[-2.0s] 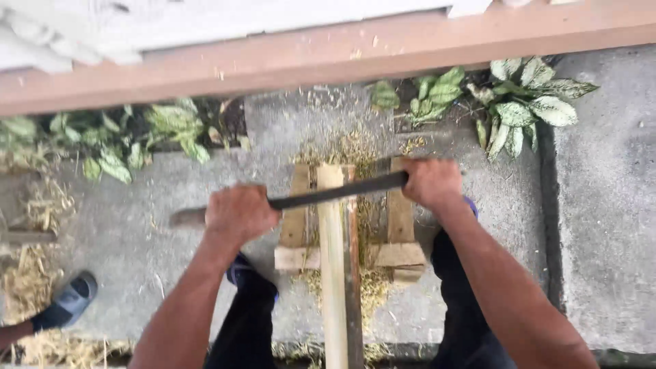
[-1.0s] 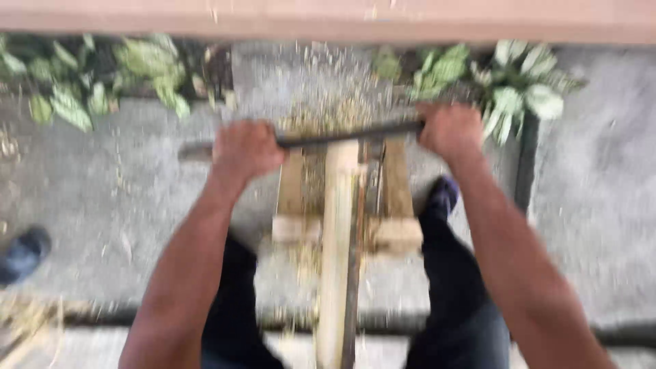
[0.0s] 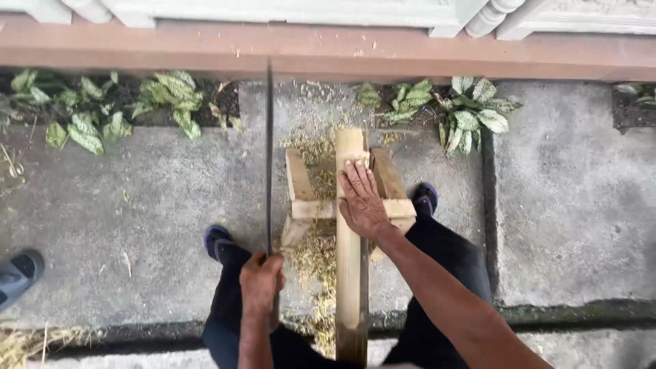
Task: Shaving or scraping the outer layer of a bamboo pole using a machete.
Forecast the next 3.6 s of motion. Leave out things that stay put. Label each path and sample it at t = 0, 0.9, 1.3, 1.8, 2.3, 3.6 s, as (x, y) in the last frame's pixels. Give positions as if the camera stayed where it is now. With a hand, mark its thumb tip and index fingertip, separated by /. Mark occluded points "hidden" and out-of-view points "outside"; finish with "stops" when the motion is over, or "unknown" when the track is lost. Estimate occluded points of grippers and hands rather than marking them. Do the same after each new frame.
machete with wooden handle: (270, 200) (255, 261) (239, 231) (264, 208) (268, 218) (303, 226)
bamboo pole: (352, 249) (346, 235) (332, 215) (349, 196) (365, 201) (409, 255)
left hand: (281, 254)/(280, 254) (274, 271)/(282, 279) (260, 246)/(269, 252) (278, 227)/(283, 235) (280, 233)/(284, 242) (314, 245)/(312, 252)
right hand: (340, 199)/(342, 169) (361, 278)/(371, 251) (328, 285)/(322, 260) (325, 273)/(361, 250) (339, 284)/(375, 261) (432, 248)/(459, 235)

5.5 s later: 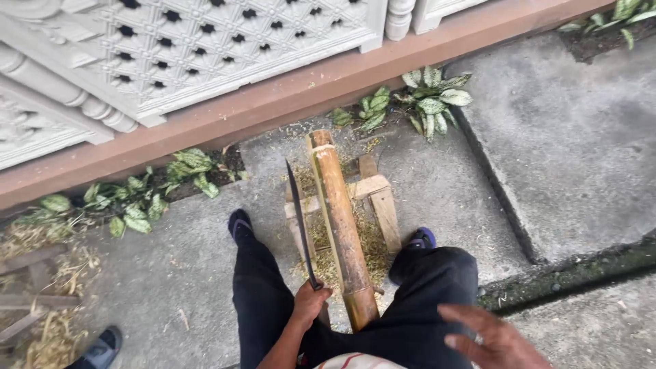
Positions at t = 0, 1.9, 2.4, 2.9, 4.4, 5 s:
machete with wooden handle: (305, 248) (304, 242) (299, 244) (284, 245) (287, 238) (283, 242)
left hand: (330, 291)/(324, 287) (325, 287)/(320, 285) (318, 278)/(321, 285) (304, 274)/(307, 274) stops

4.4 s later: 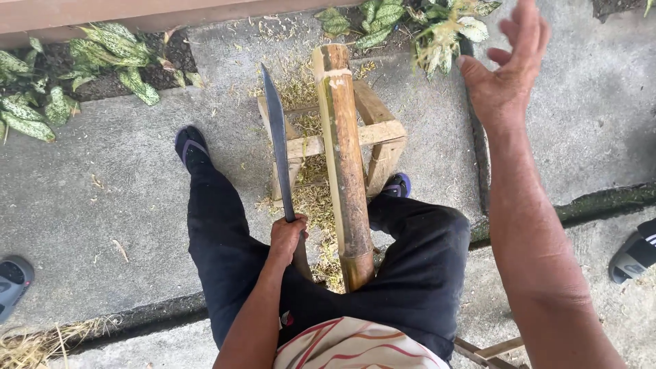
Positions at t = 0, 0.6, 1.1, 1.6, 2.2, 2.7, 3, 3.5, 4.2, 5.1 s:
machete with wooden handle: (284, 179) (280, 184) (280, 195) (277, 197) (278, 188) (292, 149) (292, 226) (313, 238) (320, 236) (324, 237)
left hand: (305, 221)/(307, 220) (306, 219)/(305, 217) (305, 226)/(305, 225) (303, 228)/(303, 228) (298, 211)/(301, 216) (288, 195)/(284, 216) (279, 254)/(271, 280) (298, 256)/(288, 284) (306, 255)/(302, 284) (309, 257)/(304, 283)
right hand: (472, 54)/(500, 26) (432, 212)/(452, 189) (436, 204)/(446, 188) (446, 198)/(449, 197) (441, 203)/(449, 189) (444, 202)/(450, 189) (444, 205)/(449, 192) (443, 206)/(446, 198) (386, 180)/(381, 184) (361, 203)/(363, 210)

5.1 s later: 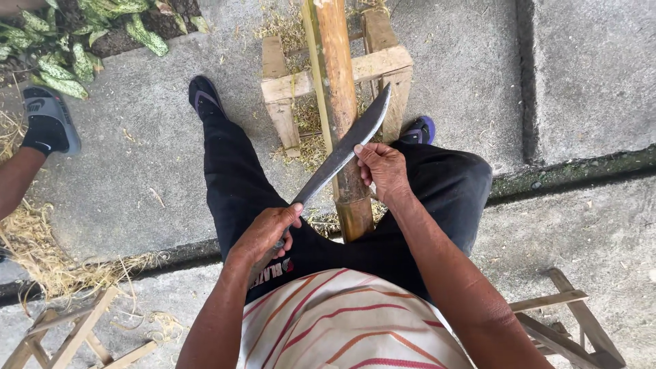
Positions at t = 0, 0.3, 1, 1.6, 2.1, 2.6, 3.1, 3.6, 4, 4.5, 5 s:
machete with wooden handle: (318, 181) (321, 185) (320, 185) (326, 192) (346, 207) (350, 214) (350, 213) (345, 203) (343, 207) stops
left hand: (299, 201)/(298, 227) (301, 203)/(302, 229) (300, 204)/(301, 228) (310, 235)/(320, 221) (316, 258)/(337, 247) (321, 263)/(340, 251) (323, 260)/(340, 248) (323, 247)/(315, 217) (326, 251)/(323, 254) (327, 251)/(327, 247) (328, 234)/(329, 245)
right hand: (358, 146)/(361, 154) (363, 149)/(366, 152) (377, 151)/(374, 149) (365, 155)/(372, 133) (382, 152)/(391, 141) (398, 151)/(409, 134) (421, 132)/(405, 131) (407, 144)/(407, 138) (410, 146)/(409, 141) (408, 147)/(407, 141) (404, 146)/(403, 140)

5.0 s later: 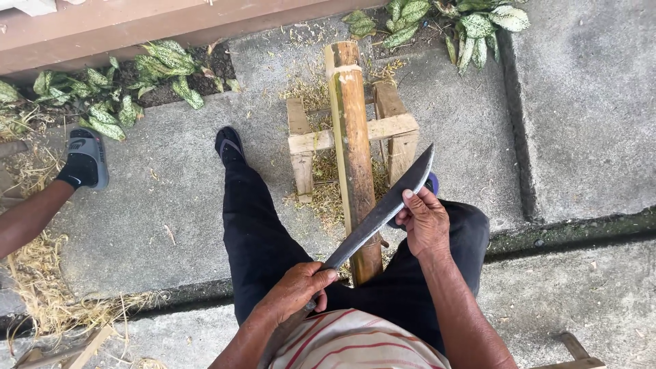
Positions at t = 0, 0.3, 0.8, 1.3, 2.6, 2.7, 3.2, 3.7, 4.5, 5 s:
machete with wooden handle: (345, 250) (346, 248) (323, 192) (318, 88) (321, 80) (322, 82) (324, 136) (332, 228) (318, 102) (318, 94)
left hand: (334, 272)/(333, 283) (335, 271)/(335, 283) (313, 206)/(299, 216) (308, 92)/(296, 106) (315, 81)/(300, 93) (315, 83)/(301, 94) (317, 142)/(299, 153) (321, 234)/(300, 241) (311, 107)/(294, 122) (312, 100)/(293, 112)
right hand: (408, 193)/(406, 188) (408, 191)/(406, 190) (396, 155)/(405, 127) (393, 73)/(407, 62) (385, 70)/(401, 53) (386, 73)/(404, 59) (382, 126)/(408, 115) (385, 223)/(403, 206) (381, 96)/(402, 84) (382, 86)/(400, 70)

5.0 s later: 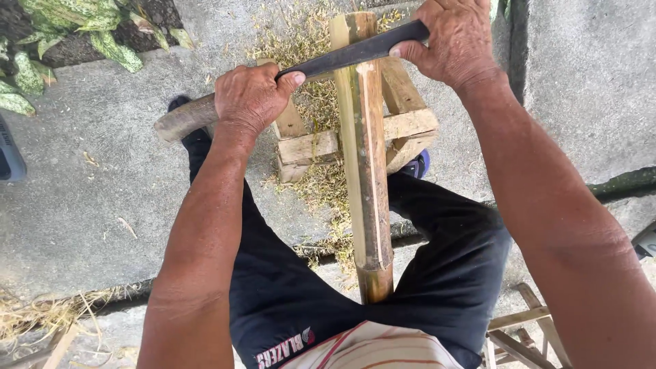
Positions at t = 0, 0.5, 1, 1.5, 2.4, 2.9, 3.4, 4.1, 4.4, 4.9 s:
machete with wooden handle: (310, 68) (320, 154) (330, 245) (322, 105) (315, 88) (334, 177) (331, 185) (330, 218) (330, 194) (330, 197)
left hand: (303, 78)/(276, 90) (311, 166)/(286, 169) (321, 252)/(296, 255) (313, 116)/(288, 127) (310, 101)/(287, 116) (325, 187)/(298, 193) (322, 196)/(298, 197) (323, 226)/(297, 232) (322, 203)/(295, 208) (316, 208)/(290, 212)
right hand: (397, 59)/(420, 35) (387, 144)/(415, 128) (393, 244)/(411, 224) (393, 97)/(416, 81) (394, 78)/(421, 66) (397, 172)/(424, 154) (395, 181)/(417, 161) (397, 211)/(418, 194) (394, 188)/(419, 172) (390, 197)/(413, 180)

